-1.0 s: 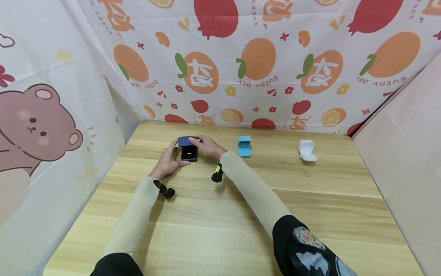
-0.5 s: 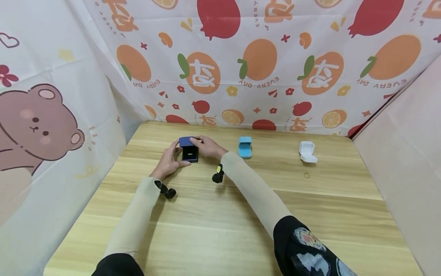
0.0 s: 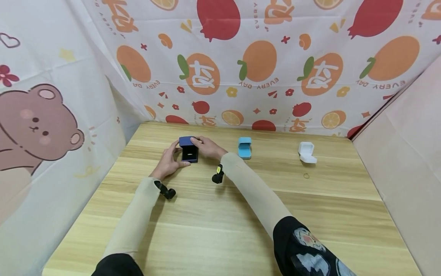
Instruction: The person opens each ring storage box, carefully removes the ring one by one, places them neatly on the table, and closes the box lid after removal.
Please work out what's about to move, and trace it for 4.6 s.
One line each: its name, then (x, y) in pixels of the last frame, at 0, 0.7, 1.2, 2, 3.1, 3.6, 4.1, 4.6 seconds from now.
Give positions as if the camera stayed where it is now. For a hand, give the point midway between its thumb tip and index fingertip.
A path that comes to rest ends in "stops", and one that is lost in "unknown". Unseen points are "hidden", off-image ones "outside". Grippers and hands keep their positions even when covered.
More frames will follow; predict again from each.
right hand: (180, 137) (181, 137) (183, 137) (184, 130) (177, 139) (179, 145) (180, 150) (180, 153)

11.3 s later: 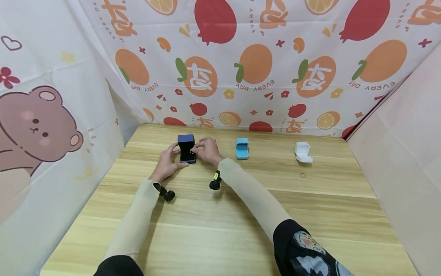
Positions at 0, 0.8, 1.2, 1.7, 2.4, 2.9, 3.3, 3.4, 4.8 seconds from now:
small metal ring: (192, 151) (192, 150) (192, 151) (192, 154) (191, 157) (192, 160) (191, 162) (191, 162) (191, 169)
right hand: (181, 150) (181, 148) (181, 150) (181, 153) (180, 156) (181, 158) (179, 159) (179, 160) (177, 168)

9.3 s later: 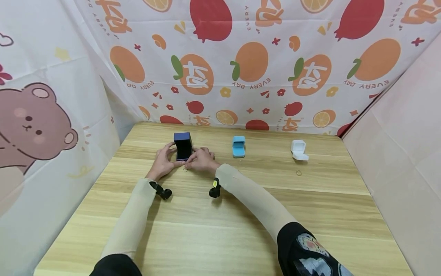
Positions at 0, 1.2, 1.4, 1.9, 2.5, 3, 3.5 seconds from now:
left hand: (167, 151) (158, 139) (158, 133) (172, 121) (194, 116) (205, 118) (208, 120)
right hand: (173, 167) (183, 149) (184, 143) (194, 130) (208, 122) (222, 119) (234, 118)

